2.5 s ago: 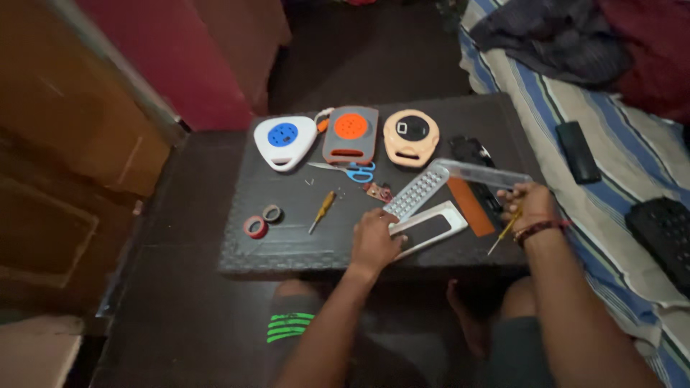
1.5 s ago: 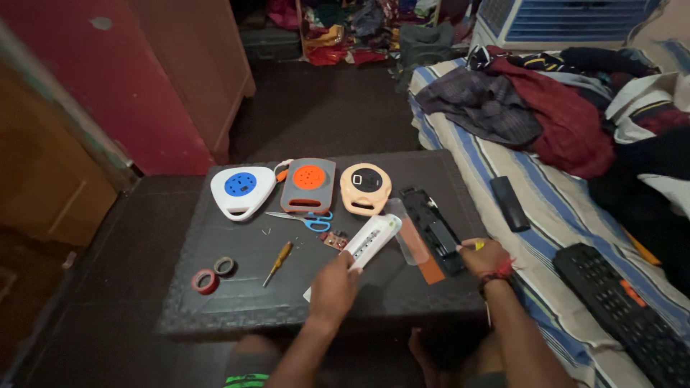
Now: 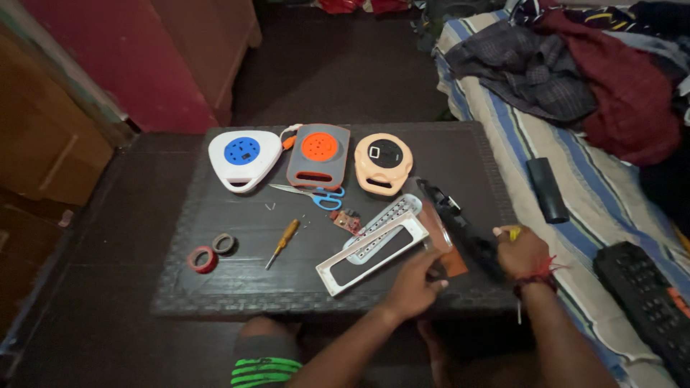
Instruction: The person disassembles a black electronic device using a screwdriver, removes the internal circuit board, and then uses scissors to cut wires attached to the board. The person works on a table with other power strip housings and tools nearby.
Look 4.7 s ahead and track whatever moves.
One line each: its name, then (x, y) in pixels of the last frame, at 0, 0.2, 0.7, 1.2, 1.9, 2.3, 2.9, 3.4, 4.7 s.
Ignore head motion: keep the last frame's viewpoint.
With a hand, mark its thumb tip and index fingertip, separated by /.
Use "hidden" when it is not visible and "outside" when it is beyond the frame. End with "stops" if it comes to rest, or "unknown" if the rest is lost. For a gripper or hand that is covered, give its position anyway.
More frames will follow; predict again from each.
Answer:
white rectangular lamp frame: (372, 254) (372, 254) (372, 254) (372, 254) (372, 254) (380, 258) (384, 251) (400, 257) (506, 252)
oblong LED panel: (382, 230) (382, 230) (382, 230) (382, 230) (382, 230) (382, 230) (382, 230) (382, 230) (403, 231)
black plastic device casing: (461, 228) (467, 223) (472, 226) (479, 230) (482, 232) (463, 214) (464, 217) (455, 186) (435, 187)
small dark battery block: hidden (496, 222) (506, 216) (509, 212) (455, 217) stops
yellow-handled screwdriver: (514, 246) (530, 254) (534, 243) (526, 222) (518, 218) (503, 229) (494, 232) (478, 206) (516, 250)
left hand: (444, 286)/(445, 252) (446, 284)/(446, 250) (438, 256)/(441, 238) (457, 197)/(464, 192) (482, 187)/(480, 181) (439, 229)/(431, 217) (369, 288)/(353, 266) (398, 296)/(373, 271) (401, 264)/(392, 249)
right hand: (497, 230)/(502, 231) (517, 222)/(520, 227) (509, 225)/(528, 215) (504, 226)/(522, 218) (500, 227)/(521, 214) (483, 238)/(495, 228) (464, 257)/(494, 234) (453, 209)/(481, 202) (503, 231)/(495, 239)

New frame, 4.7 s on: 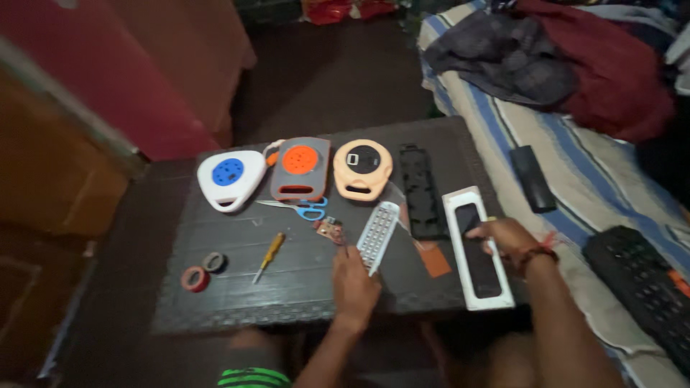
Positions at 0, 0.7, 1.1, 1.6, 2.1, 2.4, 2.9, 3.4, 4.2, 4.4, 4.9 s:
white rectangular lamp frame: (477, 249) (466, 209) (452, 216) stops
oblong LED panel: (376, 236) (362, 246) (376, 239) (443, 187) (442, 213) stops
clear plastic lamp cover: (408, 220) (408, 220) (408, 220) (408, 220) (404, 239) (409, 246) stops
yellow-handled screwdriver: (493, 246) (482, 194) (475, 195) (487, 199) (457, 210) (412, 227) (307, 260) (307, 245) stops
small circuit board with wires: (330, 230) (330, 230) (330, 230) (330, 230) (330, 230) (330, 230) (330, 230) (339, 239) (338, 260) (341, 258) (339, 249)
left hand: (371, 269)/(361, 255) (353, 261)/(342, 254) (373, 259)/(358, 253) (439, 207)/(428, 197) (403, 258)/(400, 239) (385, 282)/(376, 247) (305, 279)/(302, 270) (309, 262)/(297, 247) (339, 264)/(332, 261) (337, 256)/(338, 257) (329, 236)/(336, 241)
right hand: (478, 227)/(471, 236) (470, 198)/(480, 193) (457, 199)/(479, 186) (476, 202)/(489, 195) (448, 220)/(449, 201) (397, 232)/(392, 219) (338, 246)/(337, 217) (342, 243)/(335, 223) (340, 251)/(345, 248) (342, 245)/(340, 243) (347, 238)/(346, 235)

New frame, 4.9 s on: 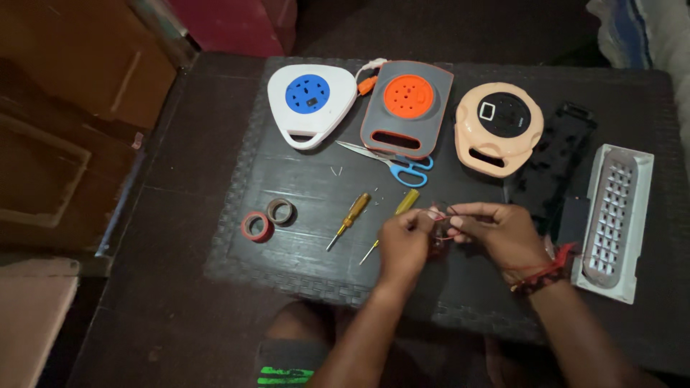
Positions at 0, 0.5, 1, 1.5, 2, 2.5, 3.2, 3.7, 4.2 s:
small circuit board with wires: (440, 227) (440, 237) (444, 231) (445, 229) (446, 216) (447, 220) (430, 213) (427, 216) (438, 221)
left hand: (436, 212)/(441, 218) (419, 206)/(439, 214) (431, 209)/(442, 216) (423, 206)/(430, 208) (434, 212)/(439, 205) (433, 214)/(435, 203) (421, 219)/(419, 201) (431, 223)/(428, 215) (440, 215)/(437, 223)
right hand: (458, 218)/(452, 211) (474, 208)/(466, 201) (456, 219)/(451, 208) (457, 214)/(457, 219) (467, 206)/(463, 192) (462, 212)/(462, 200) (436, 184)/(436, 170) (419, 171)/(416, 159) (423, 193)/(445, 176)

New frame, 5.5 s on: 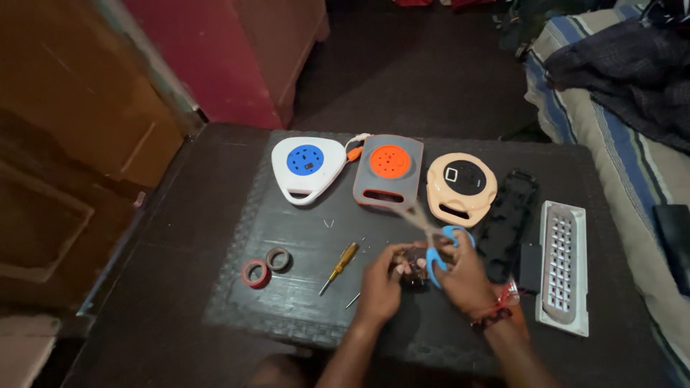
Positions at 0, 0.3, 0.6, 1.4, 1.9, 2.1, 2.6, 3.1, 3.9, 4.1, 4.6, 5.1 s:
small circuit board with wires: (413, 271) (423, 273) (426, 270) (427, 263) (421, 263) (430, 266) (433, 274) (403, 260) (425, 266) (424, 267) (411, 259) (403, 262)
blue-handled scissors: (432, 234) (429, 237) (436, 233) (452, 229) (450, 229) (448, 228) (449, 228) (433, 287) (474, 236) (452, 228) (454, 223) (431, 283)
left hand: (403, 266)/(408, 247) (411, 266)/(401, 236) (413, 268)/(412, 258) (400, 253)/(405, 252) (410, 268)/(402, 246) (426, 272)/(422, 257) (425, 263)/(428, 259) (392, 248)/(399, 248) (425, 265)/(425, 262) (427, 263)/(425, 264) (412, 254)/(411, 254) (400, 250)/(405, 251)
right hand: (427, 259)/(435, 235) (429, 261)/(440, 238) (432, 255)/(448, 236) (451, 249)/(460, 238) (446, 249)/(452, 240) (441, 253)/(451, 241) (439, 252)/(448, 237) (425, 307)/(448, 310) (439, 253)/(456, 242) (441, 252)/(454, 240) (451, 247)/(464, 236) (426, 307)/(468, 325)

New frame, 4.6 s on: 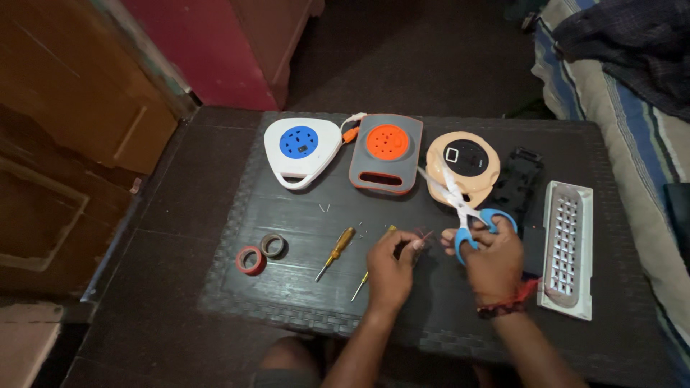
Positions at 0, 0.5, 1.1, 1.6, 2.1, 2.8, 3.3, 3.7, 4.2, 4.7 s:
small circuit board with wires: (416, 248) (408, 250) (408, 251) (407, 252) (404, 253) (405, 255) (401, 255) (401, 254) (404, 257) (408, 254)
blue-handled scissors: (463, 209) (438, 272) (433, 272) (434, 269) (431, 271) (429, 275) (427, 273) (427, 276) (437, 242) (428, 236)
left hand: (417, 243)/(417, 242) (406, 238)/(410, 239) (408, 243)/(407, 244) (410, 242)/(407, 241) (408, 245)/(405, 245) (405, 248)/(401, 245) (405, 246)/(401, 246) (400, 247)/(399, 244) (401, 247)/(398, 244) (408, 252)/(408, 246)
right hand: (459, 234)/(473, 223) (433, 296)/(477, 315) (428, 294)/(473, 315) (430, 289)/(473, 309) (430, 290)/(472, 307) (425, 296)/(472, 315) (424, 293)/(473, 314) (426, 295)/(473, 317) (433, 269)/(461, 278) (424, 260)/(419, 251)

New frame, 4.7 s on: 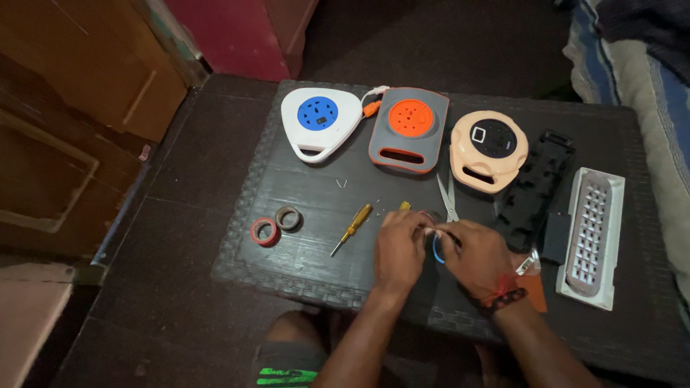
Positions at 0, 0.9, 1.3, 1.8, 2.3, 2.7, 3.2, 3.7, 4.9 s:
small circuit board with wires: (427, 230) (441, 230) (444, 226) (430, 230) (430, 231) (425, 227) (420, 228) (423, 223) (414, 219)
blue-handled scissors: (451, 212) (451, 212) (451, 212) (451, 212) (451, 212) (451, 212) (452, 220) (438, 212) (454, 254)
left hand: (427, 228)/(428, 221) (435, 231)/(438, 225) (444, 226)/(438, 227) (442, 221)/(441, 218) (445, 224)/(444, 221) (433, 219)/(433, 220) (429, 219)/(428, 219) (425, 210)/(426, 211) (421, 208)/(423, 210)
right hand: (443, 237)/(438, 227) (444, 234)/(447, 229) (447, 229)/(454, 226) (457, 222)/(454, 217) (459, 223)/(453, 222) (460, 229)/(471, 231) (443, 250)/(481, 253) (445, 241)/(443, 247) (447, 282)/(481, 296)

